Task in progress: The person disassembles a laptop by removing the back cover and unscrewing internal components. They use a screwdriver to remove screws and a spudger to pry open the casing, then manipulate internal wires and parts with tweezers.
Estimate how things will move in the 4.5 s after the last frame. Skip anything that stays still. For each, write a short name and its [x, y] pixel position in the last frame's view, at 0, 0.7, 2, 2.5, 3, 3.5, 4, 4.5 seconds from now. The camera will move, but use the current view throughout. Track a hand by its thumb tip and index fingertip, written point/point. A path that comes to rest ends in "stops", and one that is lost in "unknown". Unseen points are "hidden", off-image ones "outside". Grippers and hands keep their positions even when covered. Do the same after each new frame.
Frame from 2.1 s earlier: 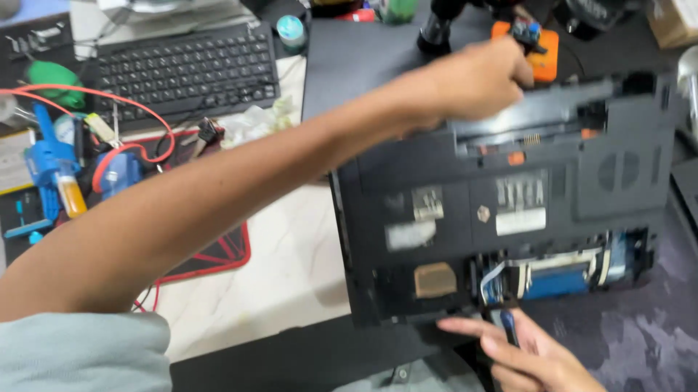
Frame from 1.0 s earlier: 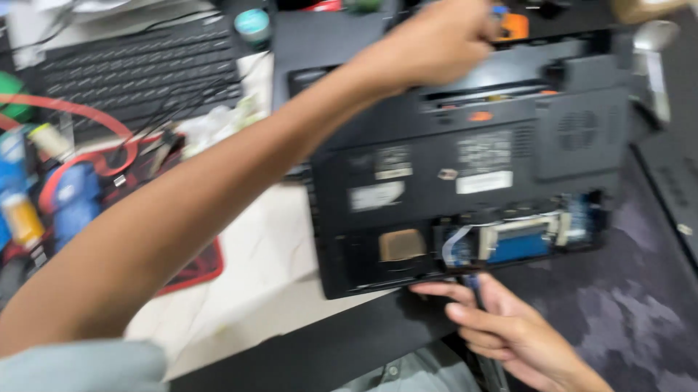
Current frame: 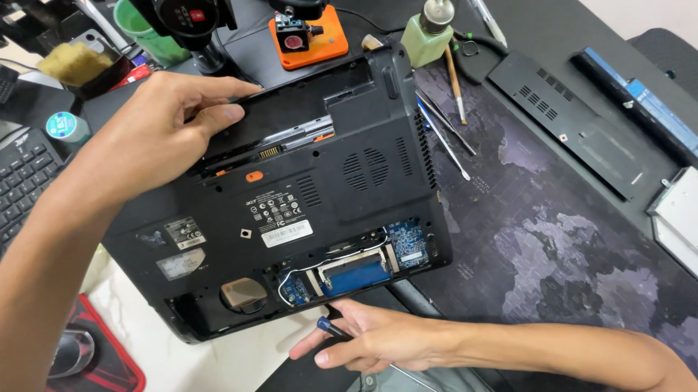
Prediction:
black laptop: [284, 201] [278, 215] [277, 192] [266, 179] [250, 190] [262, 193] stops
blue-capped screwdriver: [371, 353] [373, 361] [352, 336] [352, 324] [485, 217] [419, 215] [399, 212] [382, 222]
left hand: [234, 114]/[251, 91] [228, 125]/[245, 106] [246, 109]/[250, 95] [260, 127]/[259, 109] [347, 257]/[343, 244] [368, 261]/[355, 243] stops
right hand: [326, 361]/[307, 330] [324, 365]/[303, 333] [302, 359]/[276, 304] [295, 333]/[272, 301] [460, 259]/[454, 228] [427, 239]/[480, 212] [411, 241]/[441, 214] [397, 248]/[401, 229]

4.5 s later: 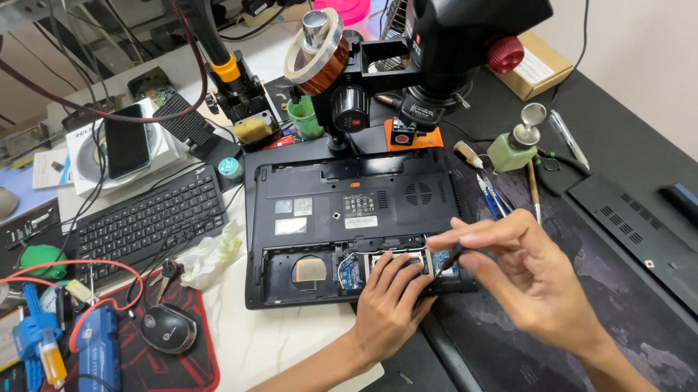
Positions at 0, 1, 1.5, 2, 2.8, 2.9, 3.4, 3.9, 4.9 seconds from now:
blue-capped screwdriver: [453, 259] [461, 261] [459, 259] [490, 249] [558, 322] [553, 315] [534, 307] stops
metal tweezers: [501, 200] [501, 200] [501, 200] [501, 200] [501, 200] [501, 200] [501, 200] [558, 228] [392, 237]
left hand: [432, 300]/[427, 275] [429, 301]/[425, 278] [435, 299]/[427, 278] [431, 293]/[426, 283] [492, 245]/[498, 234] [494, 247]/[496, 232] [433, 246]/[434, 237] [375, 280]/[371, 268] [338, 275]/[330, 268]
right hand: [464, 265]/[470, 245] [460, 283]/[481, 243] [464, 276]/[477, 241] [504, 254]/[536, 210] [536, 295]/[541, 265] [537, 295]/[541, 268] [551, 258]/[558, 245] [595, 241]/[599, 246] [468, 243]/[449, 220]

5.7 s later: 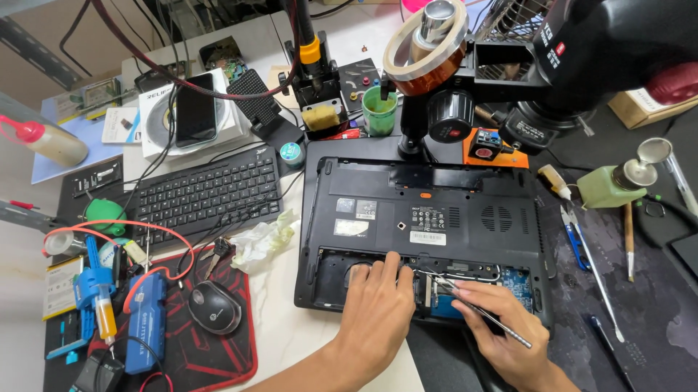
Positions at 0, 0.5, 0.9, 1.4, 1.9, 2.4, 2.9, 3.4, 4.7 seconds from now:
metal tweezers: [485, 315] [468, 320] [465, 317] [463, 320] [488, 315] [500, 268] [495, 245] [489, 248] [511, 249]
left hand: [399, 303]/[402, 283] [405, 290]/[400, 283] [405, 277]/[399, 273] [410, 280]/[405, 266] [410, 273]/[408, 269] [410, 274]/[411, 267] [398, 275]/[414, 264] [400, 275]/[416, 262] [427, 266]/[422, 252]
right hand: [456, 305]/[467, 289] [446, 313]/[453, 299] [446, 313]/[452, 300] [451, 319]/[448, 301] [458, 303]/[468, 293] [485, 273]/[481, 260] [486, 252]/[484, 239] [484, 249]/[485, 241] [494, 256]/[497, 250]

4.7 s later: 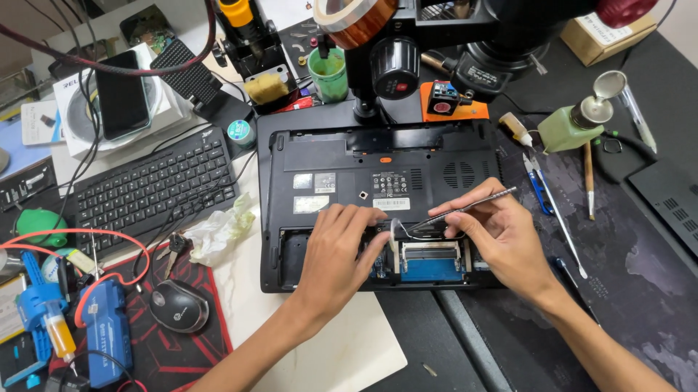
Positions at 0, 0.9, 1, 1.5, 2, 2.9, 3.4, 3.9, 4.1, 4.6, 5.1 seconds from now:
metal tweezers: [466, 207] [483, 209] [483, 209] [484, 209] [481, 210] [480, 212] [472, 221] [432, 296] [431, 295] [442, 295] [472, 302]
white antenna wire: [409, 235] [426, 238] [424, 239] [430, 238] [429, 239] [430, 239] [431, 239] [434, 239] [431, 237] [432, 239] [445, 239]
left hand: [387, 235]/[380, 222] [385, 246]/[398, 239] [383, 248]/[396, 239] [393, 246]/[399, 235] [394, 243]/[401, 231] [396, 240]/[404, 229] [396, 242]/[405, 232] [399, 246]/[402, 237] [398, 243]/[403, 232] [410, 247]/[412, 220] [398, 254]/[418, 230]
right hand: [454, 216]/[457, 209] [483, 214]/[481, 207] [481, 214]/[481, 207] [478, 215]/[478, 208] [478, 214]/[478, 206] [470, 217]/[472, 210] [462, 229]/[458, 222] [431, 280]/[416, 285] [423, 282]/[415, 290] [429, 284]/[424, 292] [471, 289]/[457, 295]

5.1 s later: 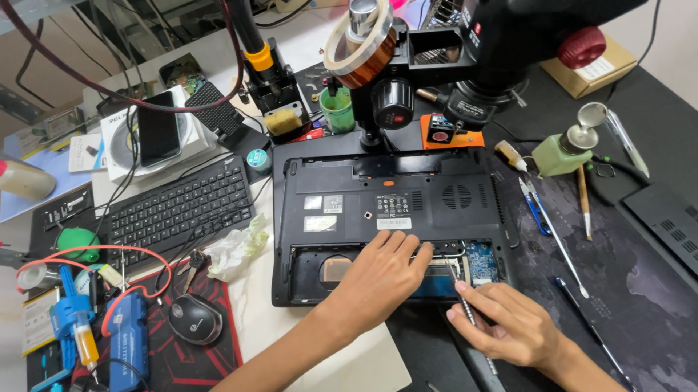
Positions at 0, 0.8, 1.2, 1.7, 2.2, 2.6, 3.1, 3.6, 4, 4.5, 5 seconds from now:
metal tweezers: [471, 316] [474, 309] [472, 309] [474, 308] [488, 314] [498, 321] [522, 319] [524, 308] [529, 311] [515, 311] [506, 305]
white antenna wire: [445, 256] [451, 254] [452, 253] [449, 252] [454, 285] [479, 279] [479, 269] [480, 275] [471, 276] [447, 264] [451, 262]
left hand: [401, 270]/[419, 247] [428, 255]/[427, 253] [427, 255]/[428, 253] [438, 261]/[431, 249] [431, 299]/[453, 227] [463, 266]/[469, 250] [464, 263]/[462, 255] [458, 265]/[459, 255] [455, 262]/[455, 254] [454, 257]/[455, 247] [456, 255]/[455, 246]
right hand: [471, 304]/[456, 308] [473, 301]/[463, 297] [472, 299]/[459, 295] [470, 297]/[459, 295] [477, 299]/[471, 303] [483, 304]/[479, 304] [498, 299]/[505, 296] [495, 290]/[508, 285] [499, 287]/[509, 282] [490, 294]/[499, 287] [489, 292]/[492, 287]

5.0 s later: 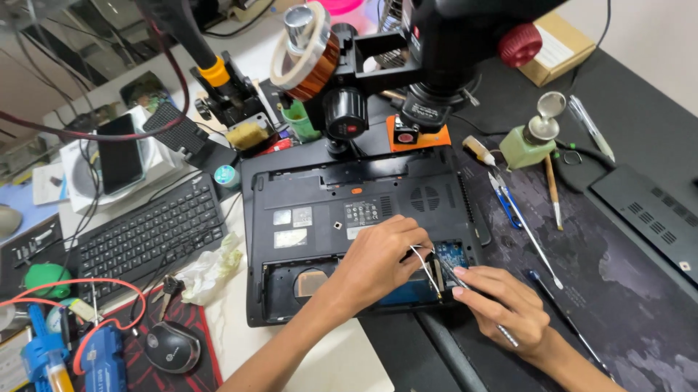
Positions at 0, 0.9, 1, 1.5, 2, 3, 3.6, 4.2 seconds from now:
blue-capped screwdriver: [566, 319] [566, 319] [566, 319] [566, 319] [566, 319] [573, 319] [491, 301] [497, 206]
metal tweezers: [478, 303] [482, 300] [483, 300] [515, 289] [615, 249] [591, 273] stops
white antenna wire: [424, 262] [420, 241] [420, 237] [429, 248] [473, 264] [382, 289] stops
left hand: [424, 257]/[422, 247] [421, 241]/[418, 235] [419, 238]/[417, 231] [429, 247]/[425, 243] [447, 258]/[444, 248] [373, 237]/[369, 228] [286, 205]/[257, 179] [266, 218]/[246, 202]
right hand: [459, 291]/[460, 287] [469, 286]/[463, 284] [467, 287]/[467, 284] [486, 278]/[499, 272] [603, 236]/[605, 221] [547, 285]/[546, 261] [470, 285]/[484, 253] [525, 207]/[528, 195]

